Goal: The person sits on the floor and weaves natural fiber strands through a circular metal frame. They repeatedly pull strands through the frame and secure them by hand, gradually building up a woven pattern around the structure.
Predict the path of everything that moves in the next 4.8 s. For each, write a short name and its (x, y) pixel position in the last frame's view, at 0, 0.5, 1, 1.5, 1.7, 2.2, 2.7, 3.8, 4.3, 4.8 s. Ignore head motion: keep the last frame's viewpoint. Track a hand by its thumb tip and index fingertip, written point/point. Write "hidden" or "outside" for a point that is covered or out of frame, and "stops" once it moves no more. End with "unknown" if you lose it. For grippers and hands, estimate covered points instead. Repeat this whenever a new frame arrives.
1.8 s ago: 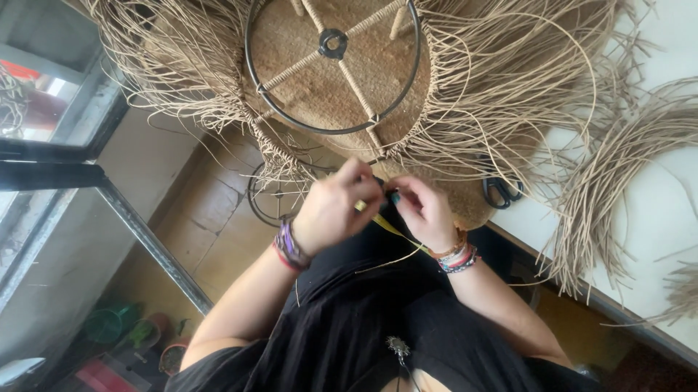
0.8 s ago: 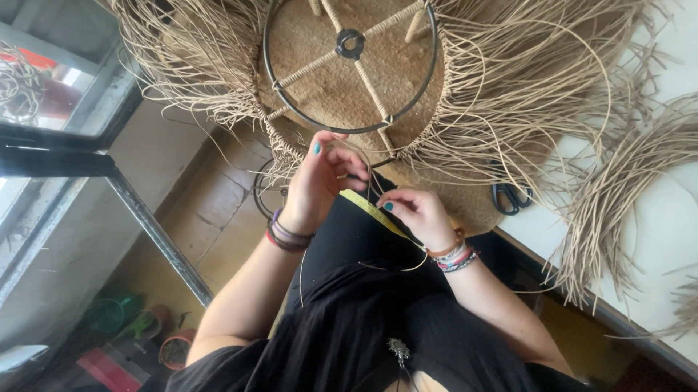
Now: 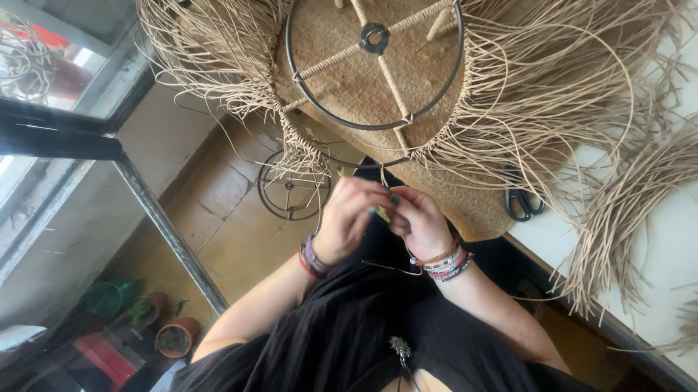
tan fiber strand: (385, 183) (379, 175) (378, 174) (378, 177) (379, 168) (373, 169) (315, 161) hidden hidden hidden
left hand: (373, 212)/(391, 204) (327, 120)/(331, 145) (312, 110)/(322, 132) (369, 185)/(370, 187) (386, 178)/(372, 160) (375, 174)/(367, 188) (308, 168)/(305, 170) (474, 244)/(477, 240) (508, 254)/(514, 255) (507, 235)/(521, 238)
right hand: (392, 199)/(385, 195) (394, 196)/(393, 200) (395, 209)/(394, 211) (386, 206)/(381, 203) (384, 210)/(379, 208) (383, 160)/(381, 153) (394, 161)/(389, 159) (566, 175)/(558, 174) (577, 167)/(571, 169) (564, 165)/(561, 165)

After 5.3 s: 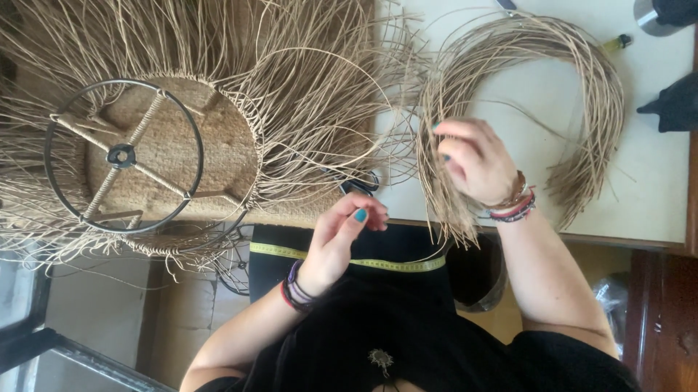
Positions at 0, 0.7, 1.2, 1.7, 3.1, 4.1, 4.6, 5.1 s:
tan fiber strand: (441, 136) (407, 223) (424, 217) (398, 213) (324, 235) (284, 221) (263, 211) (290, 218)
left hand: (362, 208)/(385, 211) (386, 201)/(406, 204) (324, 141)/(335, 141) (362, 219)/(379, 220) (282, 194)/(303, 196) (137, 207)/(137, 202) (280, 239)/(252, 217) (292, 233)/(289, 232)
right hand: (441, 154)/(437, 146) (421, 245)/(412, 252) (531, 216)/(517, 216) (437, 221)/(425, 226) (349, 210)/(338, 211) (361, 224)/(358, 232) (263, 204)/(260, 200) (308, 222)/(299, 211)

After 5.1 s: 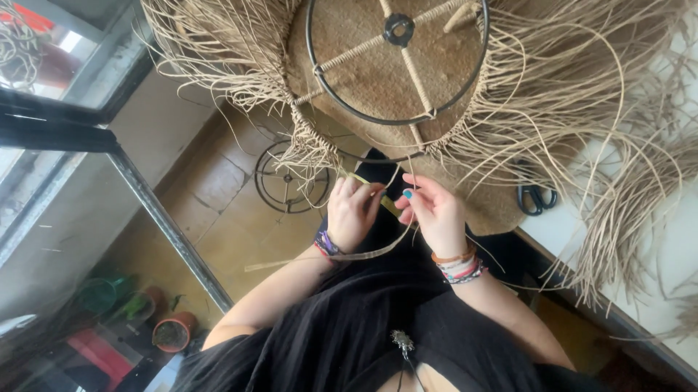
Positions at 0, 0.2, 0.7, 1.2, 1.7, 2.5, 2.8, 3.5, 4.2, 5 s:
tan fiber strand: (393, 177) (399, 183) (398, 178) (389, 178) (376, 182) (375, 168) (373, 168) (363, 163) (330, 183) hidden
left hand: (383, 191)/(381, 189) (405, 220)/(397, 219) (395, 161)/(396, 152) (354, 235)/(362, 197) (335, 133)/(339, 164) (315, 107)/(324, 129) (296, 135)/(319, 168) (365, 171)/(354, 178) (319, 188)/(303, 189) (427, 184)/(455, 187)
right hand: (412, 192)/(406, 177) (406, 196)/(390, 193) (403, 186)/(400, 183) (394, 189)/(383, 188) (387, 188)/(382, 188) (388, 200)/(384, 201) (384, 198)/(376, 194) (378, 163)/(367, 149) (400, 206)/(391, 197) (480, 236)/(444, 228)

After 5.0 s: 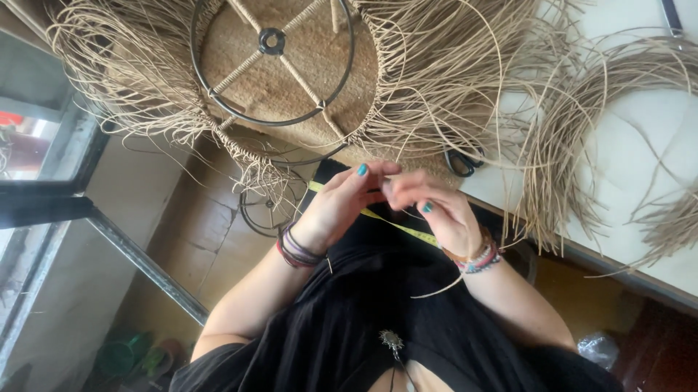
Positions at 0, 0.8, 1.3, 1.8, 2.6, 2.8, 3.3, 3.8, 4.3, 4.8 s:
tan fiber strand: (409, 212) (399, 261) (394, 208) (367, 207) (347, 219) (318, 166) (326, 166) (350, 180) (349, 176) (341, 185)
left hand: (367, 166)/(399, 164) (335, 151)/(360, 145) (346, 146)/(372, 146) (282, 128)/(301, 124) (327, 202)/(323, 176) (330, 194)/(313, 161) (318, 170)/(317, 154) (357, 227)/(367, 215) (345, 148)/(341, 151) (311, 215)/(312, 202)
right hand: (418, 200)/(388, 201) (442, 216)/(429, 232) (404, 218)/(398, 237) (402, 234)/(398, 237) (361, 183)/(339, 187) (321, 159)/(318, 154) (334, 152)/(340, 160) (362, 190)/(346, 185) (358, 182)/(351, 180) (354, 188)/(346, 188)

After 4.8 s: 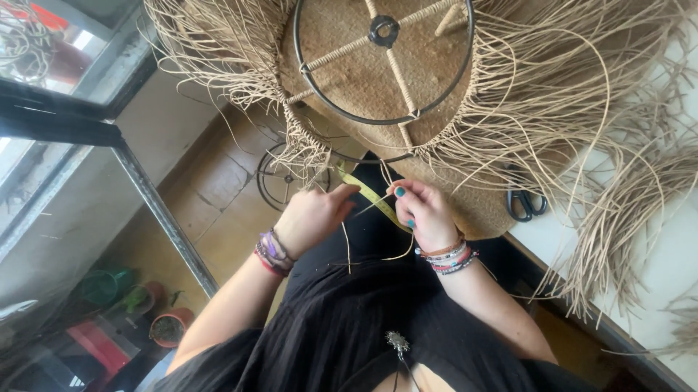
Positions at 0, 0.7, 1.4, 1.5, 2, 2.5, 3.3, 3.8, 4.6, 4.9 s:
tan fiber strand: (387, 182) (380, 182) (386, 167) (386, 164) (379, 159) (376, 170) (323, 166) hidden hidden hidden
tan fiber strand: hidden hidden hidden hidden hidden hidden hidden (446, 215) (413, 245) (455, 212)
left hand: (349, 204)/(352, 191) (345, 133)/(346, 165) (337, 99)/(340, 130) (338, 99)/(341, 131) (314, 90)/(323, 117) (371, 176)/(371, 179) (322, 157)/(322, 183) (423, 185)/(432, 186) (311, 96)/(319, 116) (259, 99)/(272, 105)
right hand: (398, 188)/(390, 187) (389, 189)/(385, 189) (396, 188)/(392, 187) (396, 188)/(391, 188) (391, 195)/(387, 195) (381, 190)/(374, 188) (384, 200)/(377, 170) (450, 199)/(444, 192) (540, 256)/(517, 259) (665, 252)/(661, 251)

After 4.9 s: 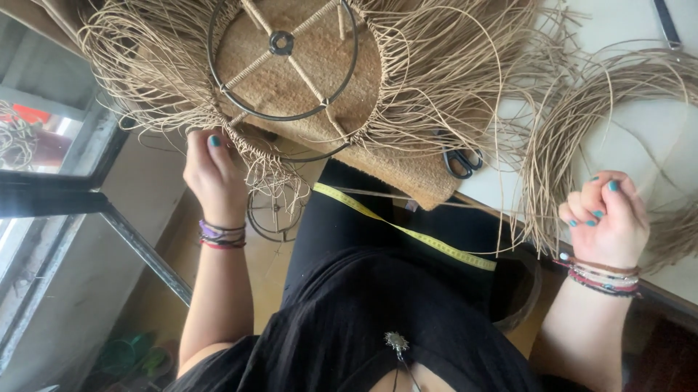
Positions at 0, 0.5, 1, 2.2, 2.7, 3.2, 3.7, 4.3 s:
tan fiber strand: (401, 197) (407, 202) (385, 187) (327, 171) (355, 189) (360, 177) (349, 185) (357, 183)
left hand: (207, 141)/(222, 144) (375, 178)/(398, 160) (272, 125)/(292, 116) (328, 197)/(324, 166) (339, 217)/(358, 218) (358, 164)/(366, 156) (337, 204)/(343, 179) (358, 206)/(364, 212)
right hand: (603, 187)/(598, 187) (430, 221)/(419, 232) (440, 209)/(424, 214) (337, 168)/(323, 161) (369, 197)/(368, 167) (365, 182)/(362, 173) (361, 191)/(355, 190) (367, 184)/(360, 188)

